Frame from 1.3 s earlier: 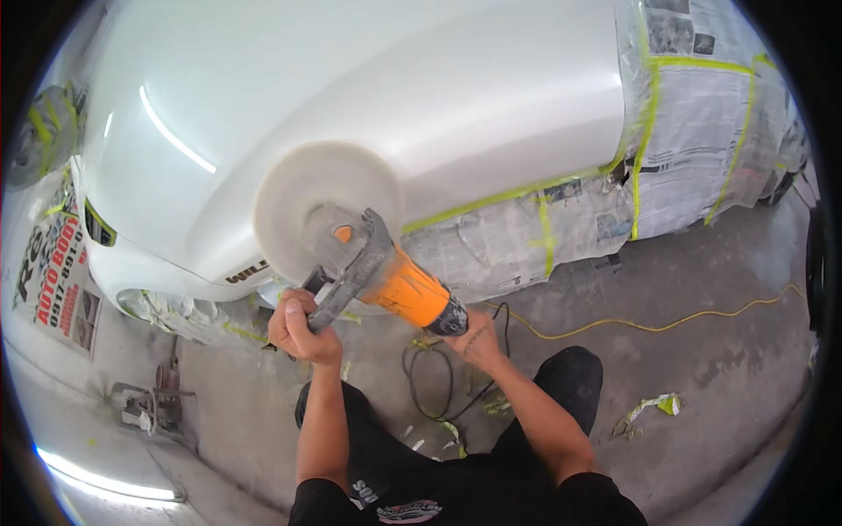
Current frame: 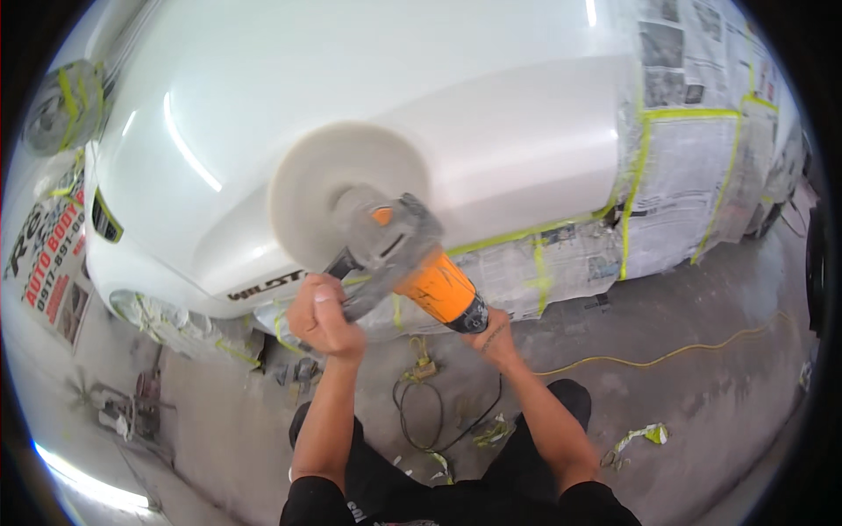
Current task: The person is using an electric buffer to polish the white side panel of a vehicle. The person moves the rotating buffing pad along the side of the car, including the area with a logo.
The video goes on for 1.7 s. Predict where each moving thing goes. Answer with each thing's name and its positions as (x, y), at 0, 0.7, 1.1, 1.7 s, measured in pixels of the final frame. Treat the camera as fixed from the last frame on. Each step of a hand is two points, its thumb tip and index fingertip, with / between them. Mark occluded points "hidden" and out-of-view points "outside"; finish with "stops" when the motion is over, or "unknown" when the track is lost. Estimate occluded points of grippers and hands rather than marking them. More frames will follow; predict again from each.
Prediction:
orange and gray electric buffer: (413, 263) (494, 223) (571, 198) (570, 205)
left hand: (316, 289)/(336, 297) (581, 188)/(547, 211) (672, 145)/(633, 147) (662, 144)/(620, 147)
right hand: (461, 333)/(466, 313) (410, 323)/(412, 338) (463, 272)/(466, 284) (458, 288)/(456, 300)

